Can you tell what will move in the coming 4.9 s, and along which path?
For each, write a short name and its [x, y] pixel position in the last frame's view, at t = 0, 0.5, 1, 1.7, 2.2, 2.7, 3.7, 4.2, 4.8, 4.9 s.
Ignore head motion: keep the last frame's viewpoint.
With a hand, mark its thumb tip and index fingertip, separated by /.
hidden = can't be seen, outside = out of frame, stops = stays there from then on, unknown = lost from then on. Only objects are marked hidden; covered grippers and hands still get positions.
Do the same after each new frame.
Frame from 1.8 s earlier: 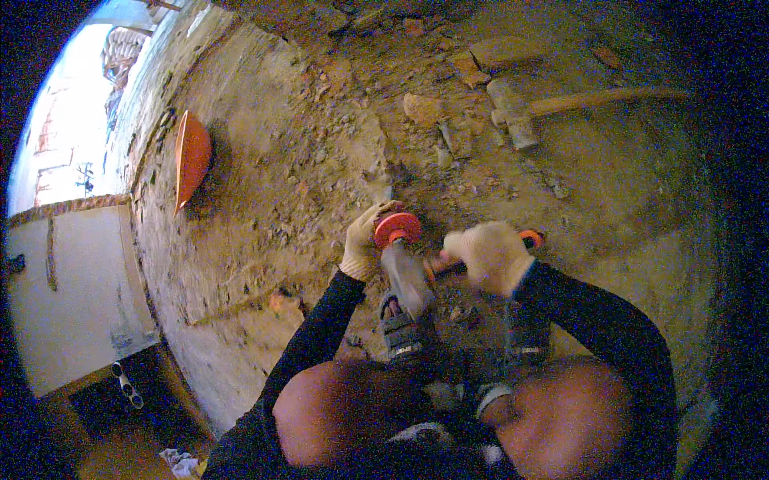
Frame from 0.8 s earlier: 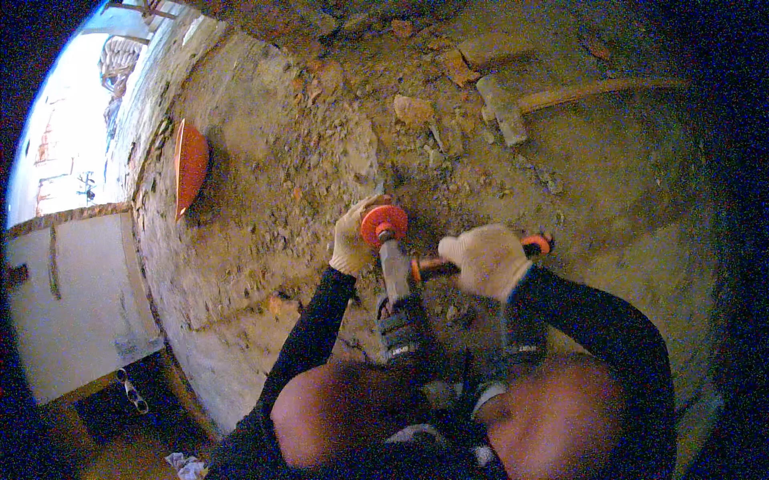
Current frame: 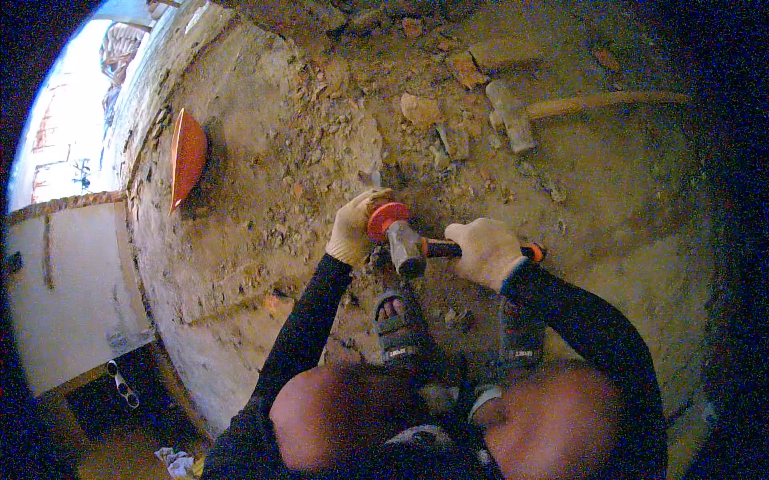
chisel with red hand guard: [387, 220] [386, 219] [386, 212] [397, 233] [415, 229] [400, 235] [383, 233] [382, 233] [386, 226] [385, 227]
club hammer with orange-black handle: [437, 248] [440, 290] [434, 244] [474, 266] [464, 290] [454, 284] [430, 266] [432, 259] [434, 258] [434, 293]
left hand: [392, 224]/[389, 198] [379, 209]/[385, 193] [385, 208]/[385, 185] [399, 241]/[395, 211] [422, 241]/[421, 208] [406, 233]/[408, 214] [393, 238]/[393, 210] [392, 240]/[394, 212] [391, 228]/[392, 203] [392, 228]/[392, 202]
right hand: [448, 264]/[457, 253] [452, 297]/[459, 284] [446, 259]/[454, 246] [469, 280]/[480, 268] [459, 299]/[468, 283] [455, 279]/[458, 271] [449, 266]/[450, 260] [448, 266]/[453, 257] [452, 251]/[453, 247] [450, 263]/[451, 259]

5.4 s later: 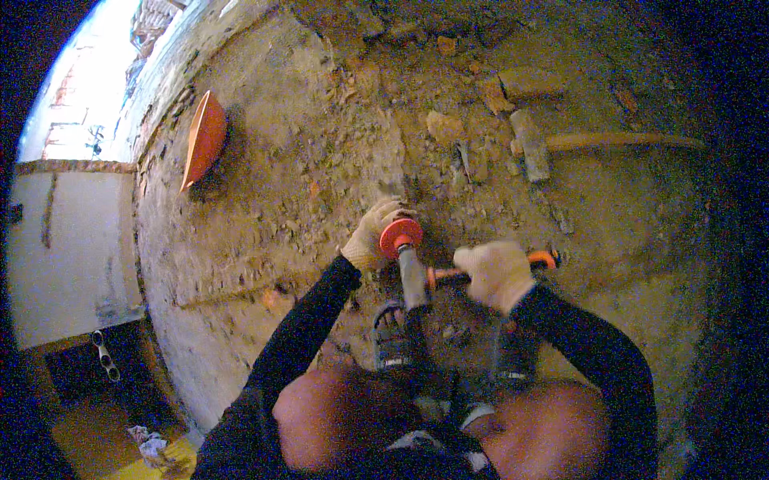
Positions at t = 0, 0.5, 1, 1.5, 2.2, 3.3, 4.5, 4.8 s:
chisel with red hand guard: [400, 235] [399, 237] [420, 225] [434, 238] [421, 241] [413, 214] stops
club hammer with orange-black handle: [445, 277] [451, 265] [462, 294] [493, 298] [492, 306] [458, 261] [462, 262] [471, 259]
left hand: [404, 247]/[409, 216] [403, 247]/[410, 223] [425, 231]/[428, 210] [430, 235]/[443, 213] [423, 243]/[420, 210] [419, 228]/[412, 196] [418, 220]/[414, 191] [415, 221]/[413, 192]
right hand: [460, 275]/[463, 271] [462, 271]/[467, 265] [464, 295]/[474, 289] [483, 310]/[493, 299] [486, 316]/[497, 308] [459, 276]/[468, 267] [456, 269]/[467, 263] [456, 264]/[467, 253]

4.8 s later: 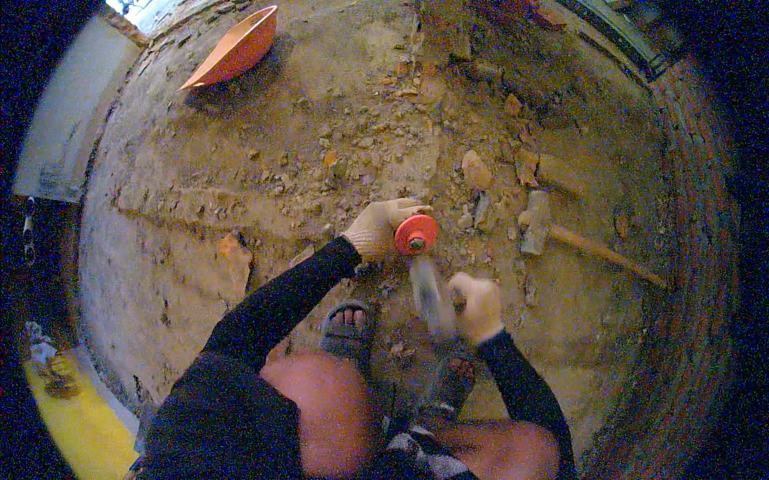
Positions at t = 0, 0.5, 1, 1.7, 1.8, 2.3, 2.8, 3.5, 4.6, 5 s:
chisel with red hand guard: [416, 233] [412, 243] [416, 228] [407, 234] [408, 230] [382, 253] [326, 274] [200, 345] [232, 304] [239, 295]
club hammer with orange-black handle: [452, 299] [448, 328] [456, 332] [438, 276] [445, 289] [454, 323] [464, 301] [502, 214] [450, 179] [527, 187]
left hand: [414, 240]/[426, 213] [412, 251]/[425, 226] [417, 240]/[426, 214] [409, 240]/[423, 214] [409, 235]/[421, 211] [373, 234]/[387, 227] [339, 271]/[330, 263] [232, 311]/[228, 316] [249, 300]/[243, 296] [259, 297]/[252, 289]
right hand: [437, 298]/[450, 292] [436, 336]/[447, 326] [438, 342]/[449, 329] [434, 296]/[445, 286] [435, 302]/[447, 296] [444, 335]/[454, 332] [447, 306]/[452, 317] [481, 208]/[476, 220] [436, 187]/[446, 194] [492, 207]/[497, 208]

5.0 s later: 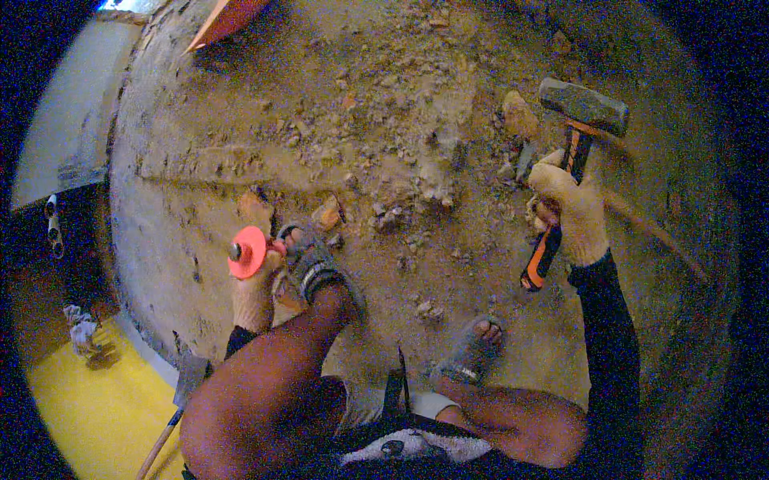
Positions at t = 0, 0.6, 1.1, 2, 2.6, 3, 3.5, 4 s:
chisel with red hand guard: [254, 251] [270, 232] [277, 241] [366, 204] [399, 175] [405, 175] [401, 185] [430, 199]
club hammer with orange-black handle: [573, 156] [593, 182] [480, 227] [492, 244] [507, 249] [506, 249] [505, 238] [573, 243]
left hand: [274, 252]/[267, 243] [289, 233]/[280, 222] [294, 244]/[286, 233] [365, 225]/[368, 185] [408, 184]/[407, 175] [408, 185]/[401, 159] [402, 189]/[399, 163] [433, 211]/[430, 183]
right hand: [530, 173]/[535, 175] [537, 199]/[543, 202] [467, 254]/[482, 259] [470, 249]/[477, 259] [505, 265]/[496, 274] [495, 281]/[502, 293] [493, 286]/[503, 289] [501, 284]/[520, 279]

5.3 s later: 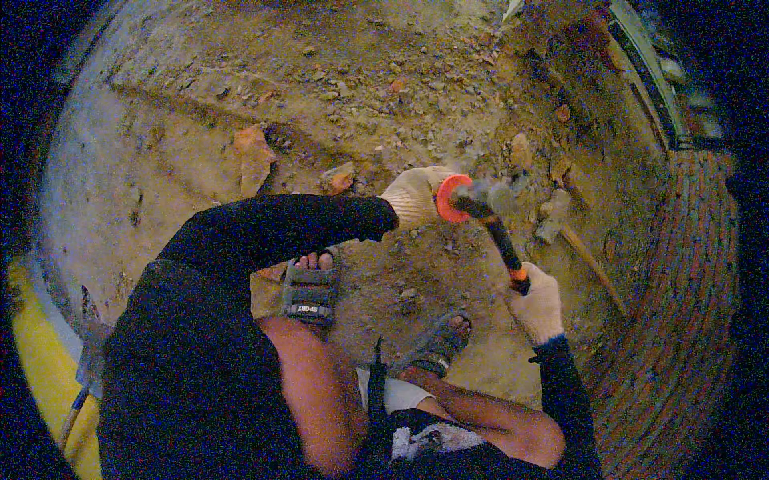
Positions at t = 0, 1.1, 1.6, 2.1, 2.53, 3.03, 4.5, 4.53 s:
chisel with red hand guard: [452, 198] [454, 199] [456, 202] [403, 275] [413, 255] [422, 246] [448, 231] [448, 231]
club hammer with orange-black handle: [500, 235] [495, 253] [495, 248] [512, 253] [476, 265] [476, 260] [492, 295] [479, 286]
left hand: [462, 209]/[466, 186] [455, 219]/[467, 195] [455, 214]/[464, 194] [394, 273]/[419, 266] [402, 255]/[431, 249] [417, 244]/[439, 232] [446, 233]/[463, 218] [444, 234]/[462, 220]
right hand: [505, 280]/[521, 275] [497, 287]/[513, 284] [502, 283]/[514, 280] [496, 294]/[506, 293] [468, 307]/[473, 316] [481, 271]/[471, 282] [481, 290]/[487, 283] [476, 292]/[483, 285]

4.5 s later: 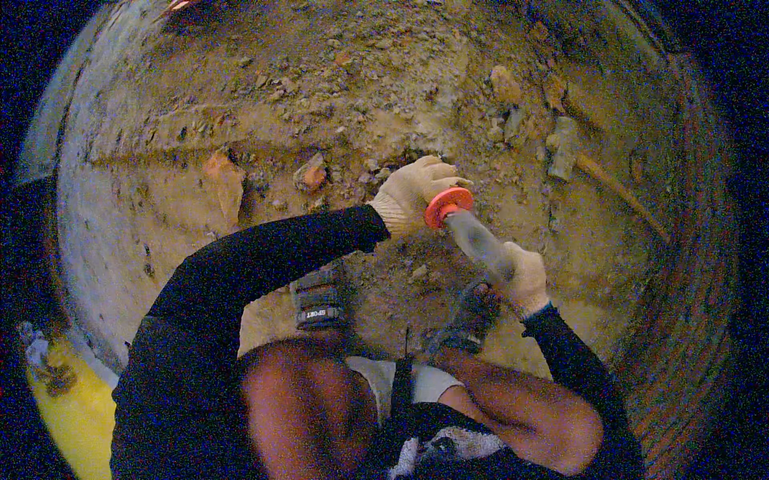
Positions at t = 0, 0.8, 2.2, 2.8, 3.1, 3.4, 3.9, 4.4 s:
chisel with red hand guard: [447, 205] [452, 205] [448, 203] [451, 192] [455, 192] [456, 194] [460, 182] [416, 258]
club hammer with orange-black handle: [494, 262] [498, 265] [507, 309] [496, 248] [633, 303] [523, 243] [511, 246] [527, 232]
left hand: [445, 209]/[461, 190] [454, 210]/[468, 193] [453, 209]/[466, 192] [459, 203]/[466, 186] [466, 199]/[463, 188] [465, 195]/[468, 186] [469, 195]/[470, 183] [415, 259]/[434, 253]
right hand: [492, 269]/[499, 260] [502, 273]/[514, 271] [497, 274]/[513, 276] [503, 259]/[511, 258] [539, 258]/[542, 257] [507, 254]/[515, 253] [500, 262]/[511, 259] [503, 256]/[512, 254]

